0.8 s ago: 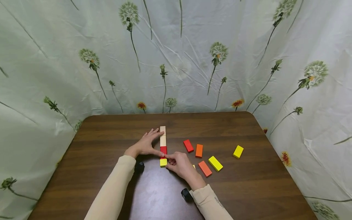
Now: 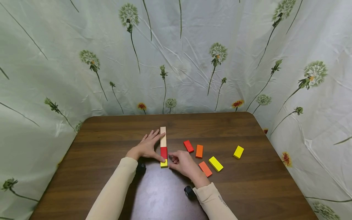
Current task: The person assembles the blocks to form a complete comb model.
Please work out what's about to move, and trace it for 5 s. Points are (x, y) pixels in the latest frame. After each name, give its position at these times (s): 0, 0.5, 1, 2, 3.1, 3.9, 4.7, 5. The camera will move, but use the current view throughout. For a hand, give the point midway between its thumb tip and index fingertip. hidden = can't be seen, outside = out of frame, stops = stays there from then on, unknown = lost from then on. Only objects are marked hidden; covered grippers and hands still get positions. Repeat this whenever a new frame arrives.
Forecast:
red rectangular block: (189, 146) (189, 146) (188, 147) (185, 147) (178, 155) (170, 167) (165, 172) (165, 171)
right hand: (167, 161) (185, 148) (187, 150) (184, 149) (178, 158) (169, 170) (165, 175) (164, 174)

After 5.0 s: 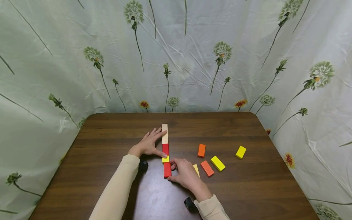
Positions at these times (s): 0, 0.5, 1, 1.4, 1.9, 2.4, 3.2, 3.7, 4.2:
right hand: (167, 172) (165, 171) (165, 171) (165, 171) (165, 171) (165, 172) (181, 166) (190, 171) (190, 175)

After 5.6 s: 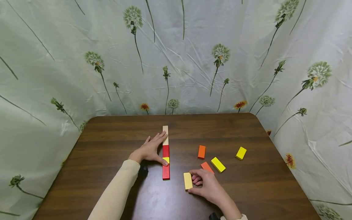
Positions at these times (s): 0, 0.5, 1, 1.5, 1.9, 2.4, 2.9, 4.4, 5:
pale yellow block: (188, 181) (177, 186) (168, 189) stops
right hand: (187, 184) (175, 190) (166, 194) (163, 192) (164, 191) (163, 192) (163, 192) (178, 171) (202, 149)

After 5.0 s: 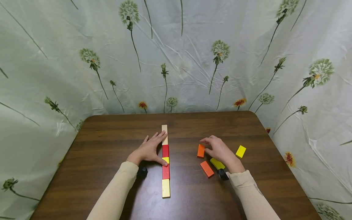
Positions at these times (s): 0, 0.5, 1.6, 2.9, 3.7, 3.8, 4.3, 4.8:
orange rectangular block: (201, 151) (201, 151) (194, 144) (182, 134) (176, 131) stops
right hand: (201, 148) (201, 149) (198, 146) (184, 136) (179, 133) (178, 132) (176, 131) (179, 130)

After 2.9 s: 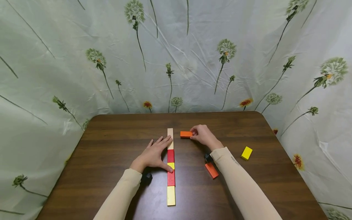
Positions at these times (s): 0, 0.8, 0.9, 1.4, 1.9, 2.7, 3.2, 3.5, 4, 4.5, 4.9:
orange rectangular block: (186, 134) (181, 131) stops
right hand: (189, 136) (183, 133) (183, 132) (181, 131) (184, 130) (195, 134) (201, 139) (204, 143) (208, 149) (220, 145) (239, 145)

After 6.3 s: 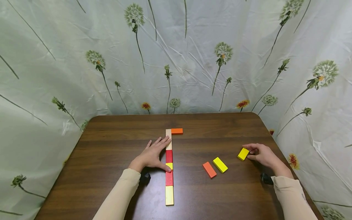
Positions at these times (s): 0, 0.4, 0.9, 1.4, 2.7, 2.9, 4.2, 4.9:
bright yellow rectangular block: (243, 154) (242, 154) (239, 153) (234, 148) (198, 139) (193, 139) (177, 139) (177, 140)
right hand: (245, 154) (244, 154) (244, 155) (239, 151) (203, 141) (197, 141) (180, 141) (182, 142)

